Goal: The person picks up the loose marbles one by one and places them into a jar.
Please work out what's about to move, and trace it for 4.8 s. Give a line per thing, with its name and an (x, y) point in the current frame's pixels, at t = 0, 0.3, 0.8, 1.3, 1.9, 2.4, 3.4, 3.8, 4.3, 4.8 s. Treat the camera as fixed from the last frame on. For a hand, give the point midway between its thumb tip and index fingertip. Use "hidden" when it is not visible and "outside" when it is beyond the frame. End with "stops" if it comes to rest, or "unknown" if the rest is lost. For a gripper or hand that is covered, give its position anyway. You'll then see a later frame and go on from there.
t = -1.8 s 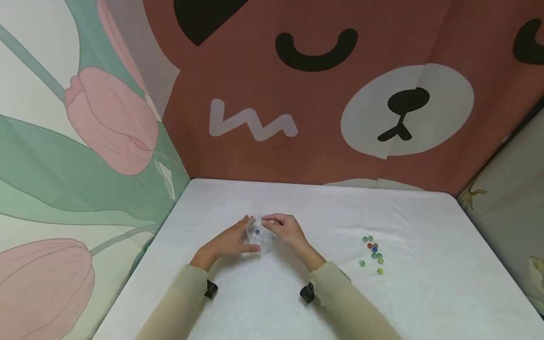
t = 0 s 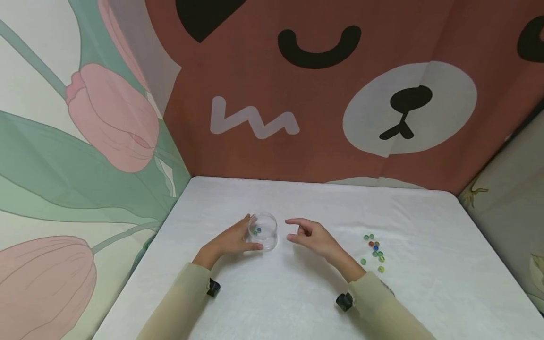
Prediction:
yellow-green glass marble: (382, 269) (382, 269) (382, 269) (382, 269) (382, 269) (382, 269) (383, 270) (381, 269) (373, 262) (357, 258)
right hand: (289, 230) (303, 238) (333, 246) (360, 254) (378, 266) (380, 270) (383, 272) (381, 271) (372, 264) (359, 259)

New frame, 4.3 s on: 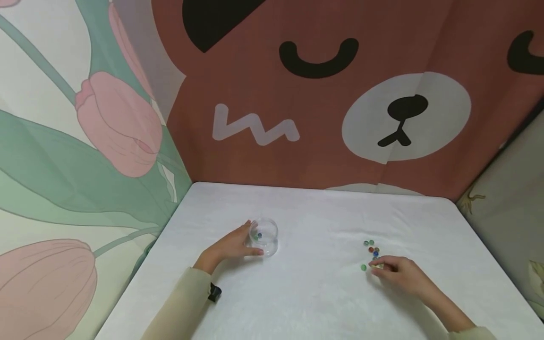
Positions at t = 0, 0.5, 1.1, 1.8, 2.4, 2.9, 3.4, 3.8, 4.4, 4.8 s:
yellow-green glass marble: (372, 266) (357, 262) (339, 257) (314, 250) (295, 242) (280, 234) (268, 229) (265, 228) hidden hidden
right hand: (372, 269) (359, 263) (341, 259) (314, 253) (295, 245) (281, 238) (269, 231) (266, 230) (269, 226) (278, 229)

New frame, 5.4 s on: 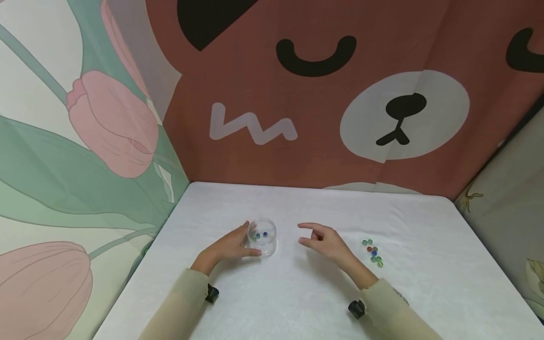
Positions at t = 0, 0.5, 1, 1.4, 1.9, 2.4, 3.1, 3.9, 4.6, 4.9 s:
light green glass marble: (362, 267) (362, 267) (362, 267) (362, 267) (362, 267) (362, 267) (362, 267) (361, 268) (349, 266) (343, 263)
right hand: (301, 234) (323, 244) (342, 249) (356, 254) (362, 261) (362, 266) (363, 270) (362, 271) (350, 268) (344, 265)

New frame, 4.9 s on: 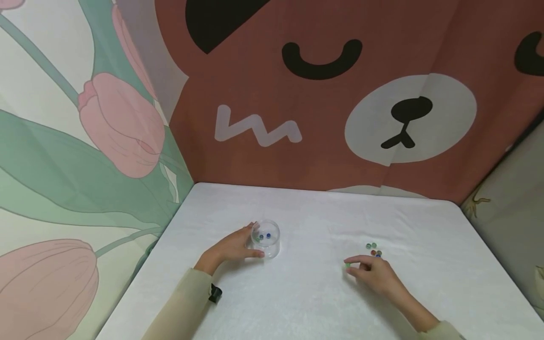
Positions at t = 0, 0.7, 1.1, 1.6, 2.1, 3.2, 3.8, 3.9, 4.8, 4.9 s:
light green glass marble: (347, 265) (328, 262) (320, 259) (311, 253) (302, 249) (280, 238) (270, 231) (270, 231) hidden hidden
right hand: (348, 268) (329, 264) (320, 260) (312, 255) (303, 251) (281, 241) (271, 234) (270, 233) (267, 228) (268, 228)

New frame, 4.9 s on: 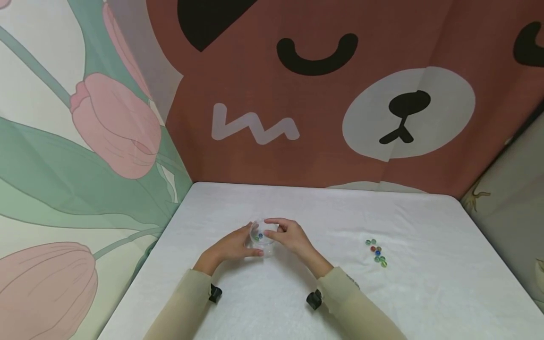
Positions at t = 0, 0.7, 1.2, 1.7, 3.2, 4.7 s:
right hand: (266, 227) (275, 228) (293, 231) (311, 236) (370, 238) (376, 242)

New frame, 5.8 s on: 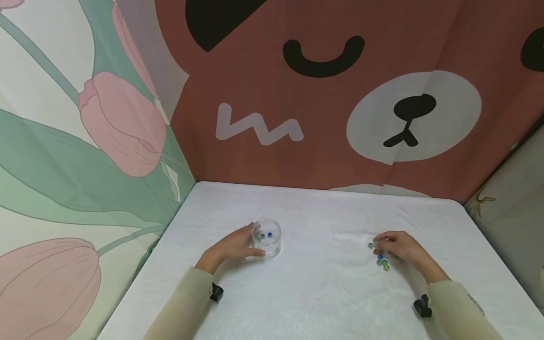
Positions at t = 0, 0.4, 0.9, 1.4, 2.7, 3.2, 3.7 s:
dark green glass marble: (376, 242) (376, 241) (371, 239) (361, 243) (337, 246) (327, 245) (311, 242)
right hand: (379, 243) (379, 242) (373, 243) (362, 245) (339, 247) (329, 247) (313, 246)

